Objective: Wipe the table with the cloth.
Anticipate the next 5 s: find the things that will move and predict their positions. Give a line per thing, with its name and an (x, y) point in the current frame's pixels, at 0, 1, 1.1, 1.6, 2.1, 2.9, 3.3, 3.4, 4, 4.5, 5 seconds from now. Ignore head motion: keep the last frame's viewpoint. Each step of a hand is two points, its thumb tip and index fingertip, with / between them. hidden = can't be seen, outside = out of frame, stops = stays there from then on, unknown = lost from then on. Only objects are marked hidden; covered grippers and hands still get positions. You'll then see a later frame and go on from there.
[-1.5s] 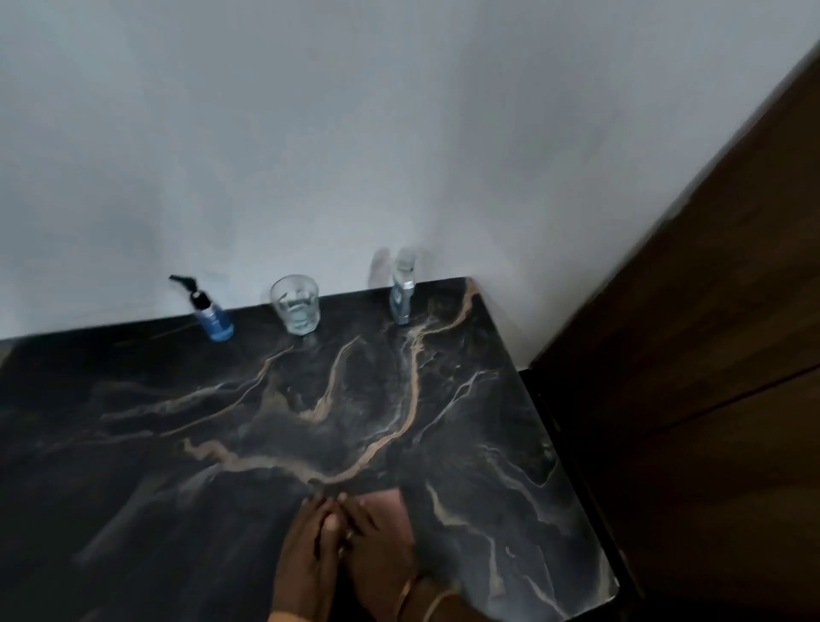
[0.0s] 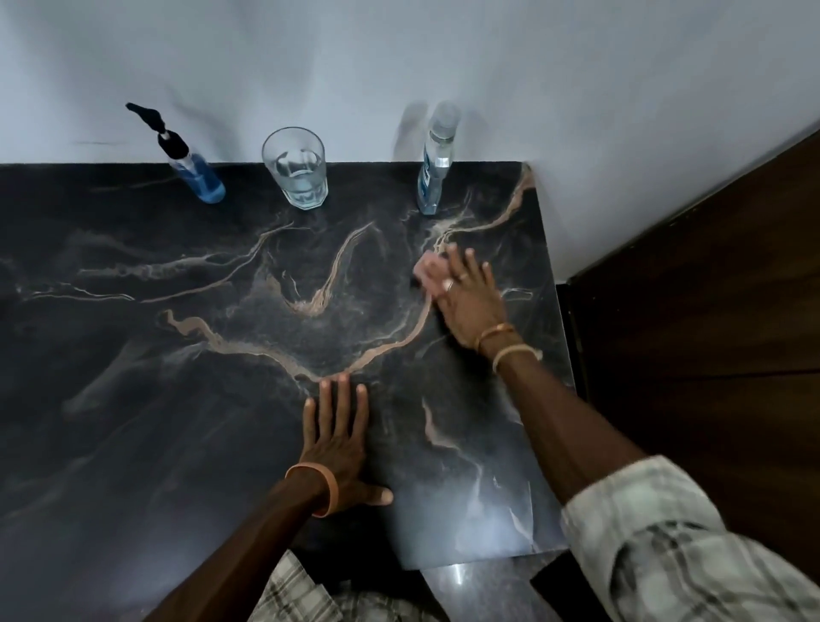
pink folded cloth: (442, 273) (481, 352) (431, 406) (348, 446) (223, 323) (421, 312) (352, 273) (350, 248) (346, 398) (201, 341) (58, 284)
left hand: (394, 496)/(359, 384) (393, 503)/(358, 385) (386, 486)/(361, 386) (295, 456)/(303, 427) (182, 410)/(179, 382) (369, 433)/(351, 362) (369, 442)/(352, 363) (366, 435)/(351, 368) (296, 420)/(299, 399) (92, 425)/(98, 408) outside
right hand: (442, 286)/(429, 257) (468, 367)/(461, 322) (415, 428)/(405, 380) (302, 483)/(303, 434) (238, 343)/(204, 310) (420, 335)/(394, 302) (350, 289)/(321, 270) (347, 265)/(319, 234) (314, 438)/(300, 399) unknown

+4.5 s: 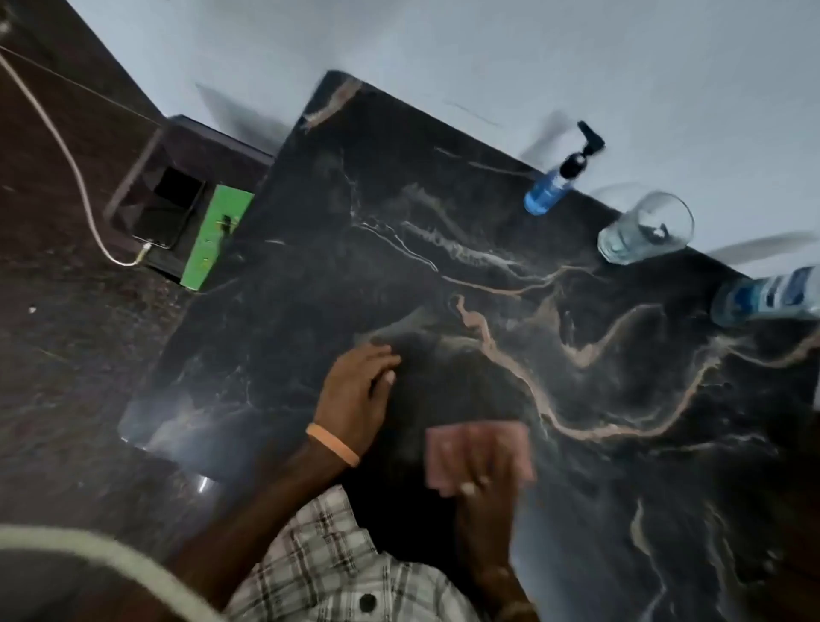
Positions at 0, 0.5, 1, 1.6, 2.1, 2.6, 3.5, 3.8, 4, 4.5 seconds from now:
pink folded cloth: (482, 341) (387, 227) (359, 169) (329, 273) (425, 362) (524, 455) (369, 407) (537, 390) (342, 370) (317, 386)
left hand: (387, 375)/(394, 362) (338, 282)/(324, 259) (301, 294)/(292, 267) (252, 309)/(237, 291) (493, 483)/(488, 434) (455, 460)/(453, 437) (312, 371)/(315, 357) (347, 371)/(352, 362) (287, 327)/(286, 312) (268, 357)/(268, 343)

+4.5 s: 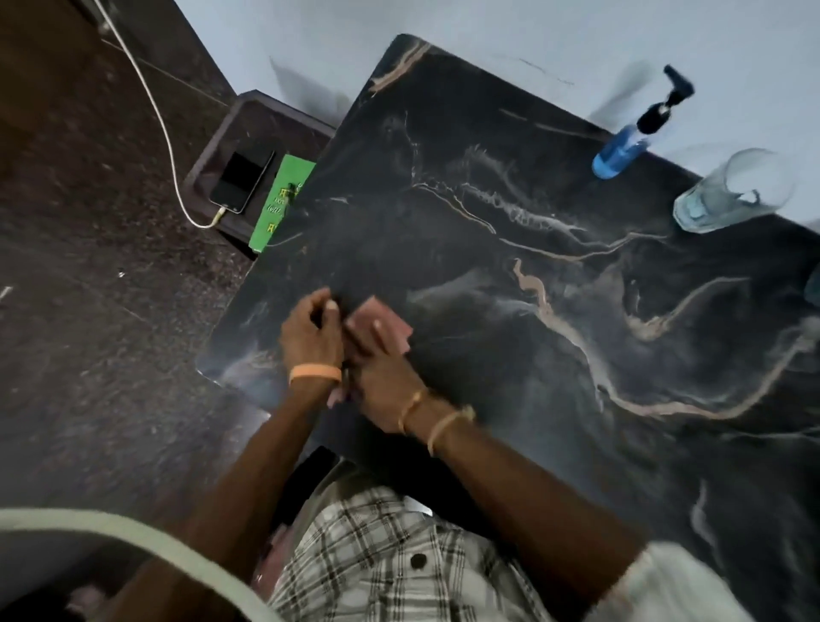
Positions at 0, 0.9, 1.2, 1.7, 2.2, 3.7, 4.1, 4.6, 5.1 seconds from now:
pink folded cloth: (372, 339) (727, 610) (713, 510) (569, 309) (441, 211) (733, 545) (746, 534) (753, 565) outside
left hand: (329, 306)/(329, 294) (649, 545)/(652, 511) (597, 499)/(601, 476) (463, 355)/(466, 336) (343, 239)/(341, 226) (740, 518)/(733, 496) (745, 510)/(747, 481) (750, 525)/(752, 500) outside
right hand: (345, 380)/(328, 345) (683, 599)/(681, 556) (681, 530)/(678, 489) (563, 329)/(543, 296) (435, 230)/(413, 198) (747, 525)/(742, 490) (746, 580)/(748, 559) outside/(763, 617) outside

